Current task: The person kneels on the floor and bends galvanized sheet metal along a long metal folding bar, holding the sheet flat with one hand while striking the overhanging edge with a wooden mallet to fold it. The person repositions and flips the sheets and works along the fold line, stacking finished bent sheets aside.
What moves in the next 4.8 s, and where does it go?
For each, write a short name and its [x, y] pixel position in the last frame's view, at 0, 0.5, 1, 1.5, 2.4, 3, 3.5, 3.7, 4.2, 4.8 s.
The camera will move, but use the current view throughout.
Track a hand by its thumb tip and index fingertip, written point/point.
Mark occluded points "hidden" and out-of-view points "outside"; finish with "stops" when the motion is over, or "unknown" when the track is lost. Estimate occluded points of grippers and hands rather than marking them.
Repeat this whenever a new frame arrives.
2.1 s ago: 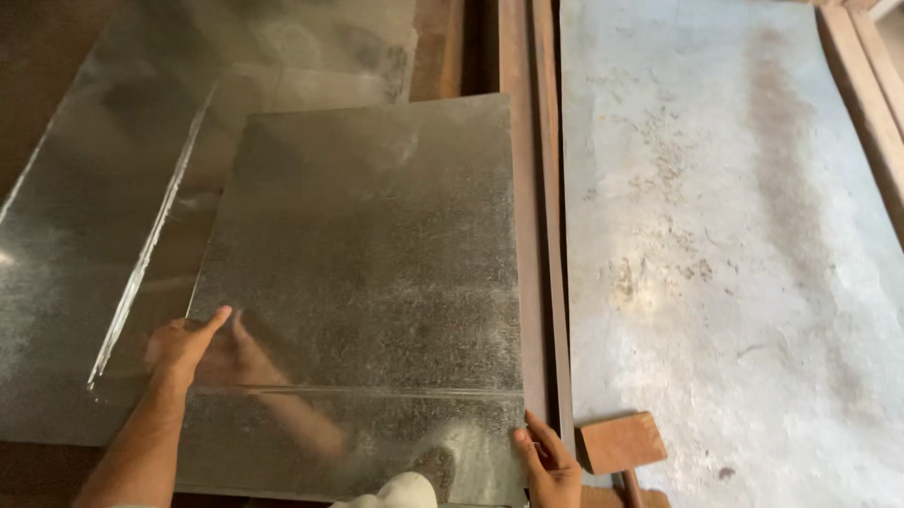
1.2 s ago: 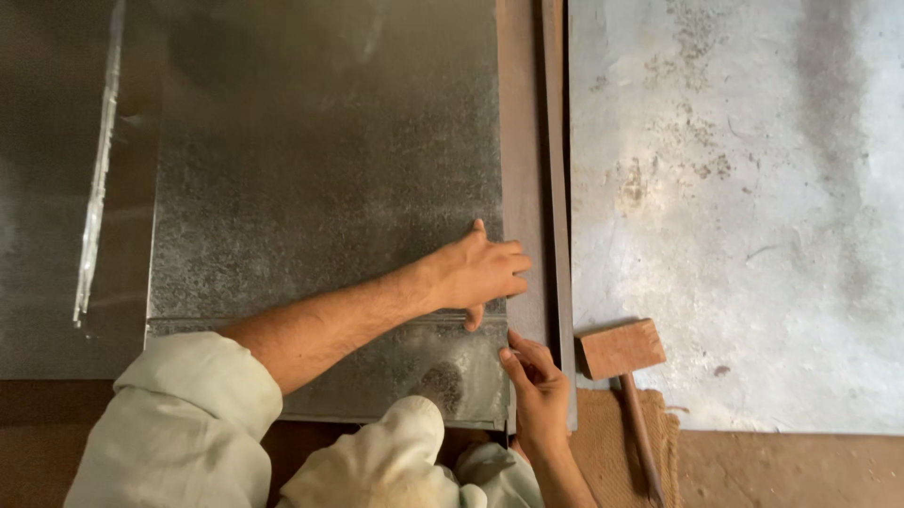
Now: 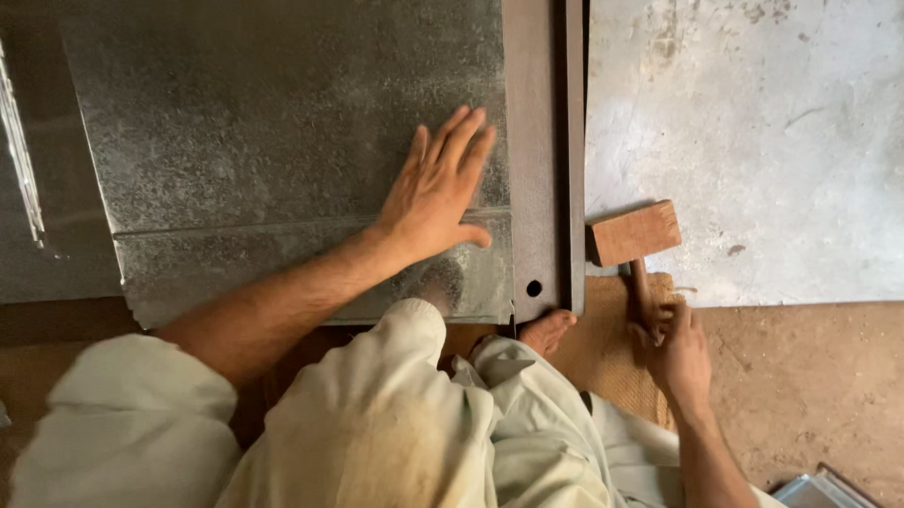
wooden mallet: [637, 248] [584, 241] [587, 225] [693, 283] [608, 222] [855, 60] outside outside outside [707, 135]
galvanized sheet with crease: [297, 120] [287, 104] [285, 110] [290, 120] [278, 74] [274, 53] [281, 53] [280, 67] stops
left hand: [487, 247]/[483, 127] [488, 239]/[465, 122] [485, 240]/[469, 120] [491, 242]/[472, 119] [488, 244]/[450, 103] [506, 129]/[460, 58] [506, 132]/[465, 56] [504, 139]/[462, 62] [473, 208]/[464, 73] [471, 184]/[470, 56]
right hand: [630, 323]/[665, 304] [567, 336]/[575, 342] [592, 332]/[606, 342] [625, 358]/[616, 359] [580, 317]/[578, 340] [623, 157]/[614, 175] [609, 116]/[592, 141] [575, 122]/[576, 147] [722, 319]/[694, 316] [608, 246]/[588, 263]

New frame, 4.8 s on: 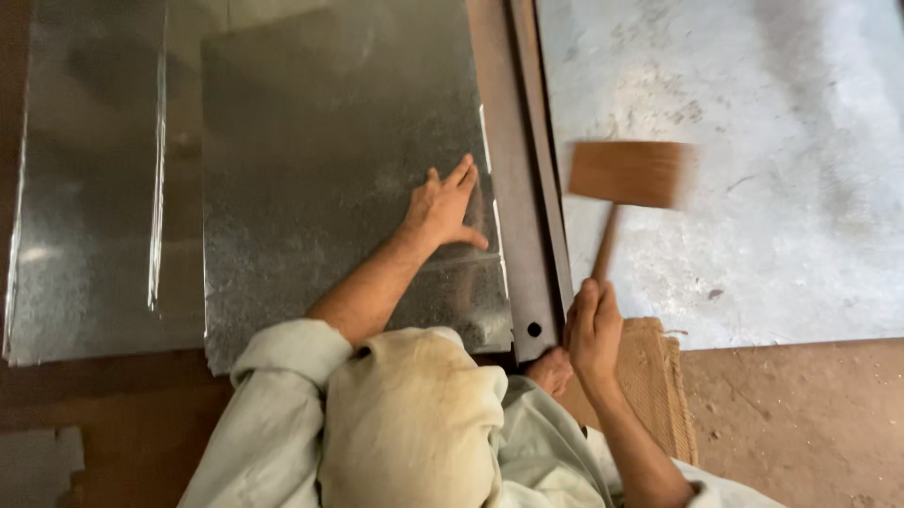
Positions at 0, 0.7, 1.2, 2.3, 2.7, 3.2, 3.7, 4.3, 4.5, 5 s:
wooden mallet: [624, 188] [730, 241] [662, 178] [572, 214] [691, 215] [529, 263] [565, 261] [797, 316] [638, 238] [565, 272]
galvanized sheet with crease: [346, 176] [349, 172] [354, 174] [341, 167] [336, 180] [338, 178] [337, 180] [344, 208] [344, 205] [345, 224]
left hand: [479, 249]/[471, 163] [481, 247]/[471, 152] [480, 250]/[470, 152] [495, 243]/[477, 170] [492, 294]/[479, 201] [488, 295]/[476, 201] [488, 291]/[476, 199] [500, 291]/[476, 199] stops
right hand: [586, 283]/[575, 301] [631, 287]/[600, 308] [588, 257]/[570, 289] [564, 302]/[569, 325] [606, 352]/[609, 365] [575, 367]/[591, 360] [570, 353]/[575, 347] [707, 347]/[654, 358] [604, 317]/[583, 346] [569, 343]/[562, 364]

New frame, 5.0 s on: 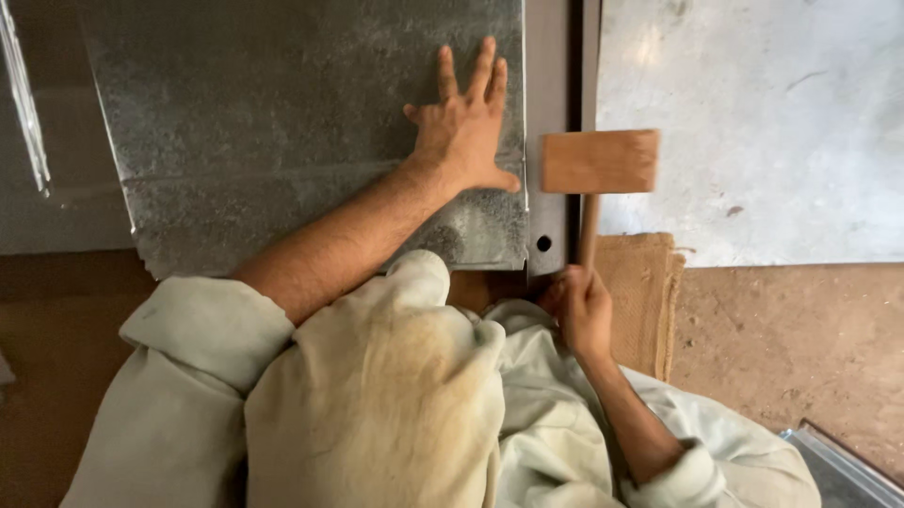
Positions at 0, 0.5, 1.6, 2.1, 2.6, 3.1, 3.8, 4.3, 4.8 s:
wooden mallet: [597, 175] [602, 189] [646, 139] [703, 131] [607, 40] outside outside outside outside
galvanized sheet with crease: [311, 85] [307, 106] [298, 88] [294, 47] outside [293, 17] outside outside outside
left hand: [508, 191]/[496, 59] [512, 192]/[496, 54] [493, 189]/[490, 42] [491, 186]/[487, 41] [490, 186]/[487, 37] outside outside outside outside
right hand: [591, 260]/[574, 278] [597, 281]/[571, 299] [593, 233]/[580, 257] [626, 245]/[614, 265] [569, 164]/[574, 190] outside/[624, 0] outside outside outside

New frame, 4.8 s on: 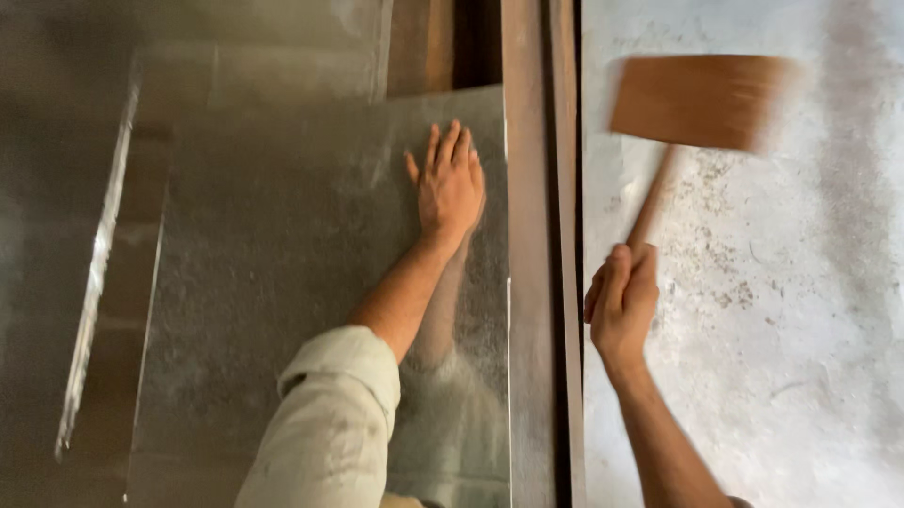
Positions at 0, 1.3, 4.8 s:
wooden mallet: [688, 119] [580, 202] [565, 204]
left hand: [474, 157]/[464, 133] [486, 166]/[490, 147] [489, 125]/[497, 107]
right hand: [605, 253]/[596, 265] [589, 302]/[574, 325] [587, 286]/[568, 319]

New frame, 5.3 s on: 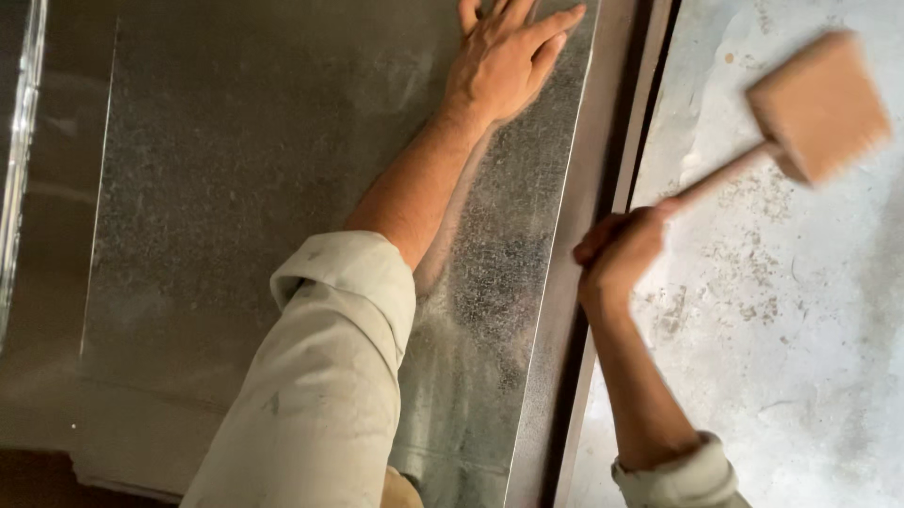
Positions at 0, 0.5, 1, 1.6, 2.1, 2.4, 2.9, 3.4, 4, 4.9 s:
wooden mallet: [805, 120] [778, 61] [731, 53] [727, 159] [693, 199] [690, 267] [651, 394] [624, 481] stops
galvanized sheet with crease: [318, 205] [317, 219] [323, 213] [307, 224] [310, 222] [313, 219] [315, 261] [305, 370] outside outside
left hand: [563, 32]/[580, 3] [559, 39]/[577, 6] [555, 38]/[575, 3] [556, 31]/outside [557, 31]/outside [557, 29]/outside [314, 198]/[299, 154] [154, 325]/[82, 312] [244, 288]/[247, 285] [293, 364]/[278, 343]
right hand: [680, 204]/[638, 239] [682, 158]/[635, 193] [670, 156]/[634, 194] [659, 244]/[618, 280] [632, 297]/[598, 325] [613, 369]/[586, 384] [621, 492]/[630, 486] [448, 494]/[438, 507] outside [765, 402]/[750, 417]

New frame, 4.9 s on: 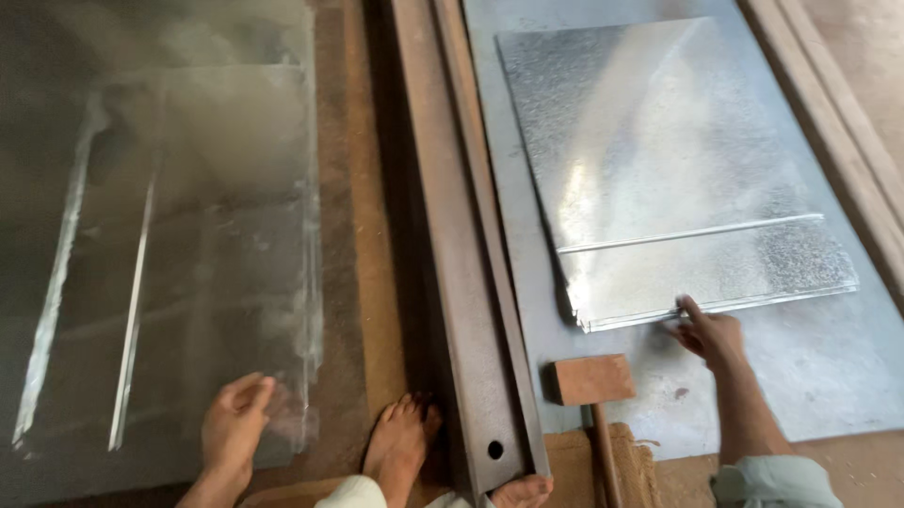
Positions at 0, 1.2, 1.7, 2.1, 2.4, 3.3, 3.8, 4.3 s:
galvanized sheet with crease: [671, 176] [441, 217] stops
galvanized sheet with crease: [184, 261] [197, 302] [259, 253] [354, 239] [346, 235] [355, 235] [348, 236] [341, 233]
left hand: [274, 375]/[263, 371] [95, 418]/[118, 429] [235, 419]/[248, 428] [329, 427]/[340, 433] [320, 421]/[321, 437] [244, 334]/[236, 331] [247, 331]/[239, 328] [424, 325]/[430, 273]
right hand: [687, 292]/[690, 314] [311, 408]/[320, 405] [375, 354]/[401, 372] [476, 390]/[485, 389] [491, 395]/[502, 379] [491, 423]/[503, 385] [483, 415]/[493, 381] [485, 410]/[495, 381]

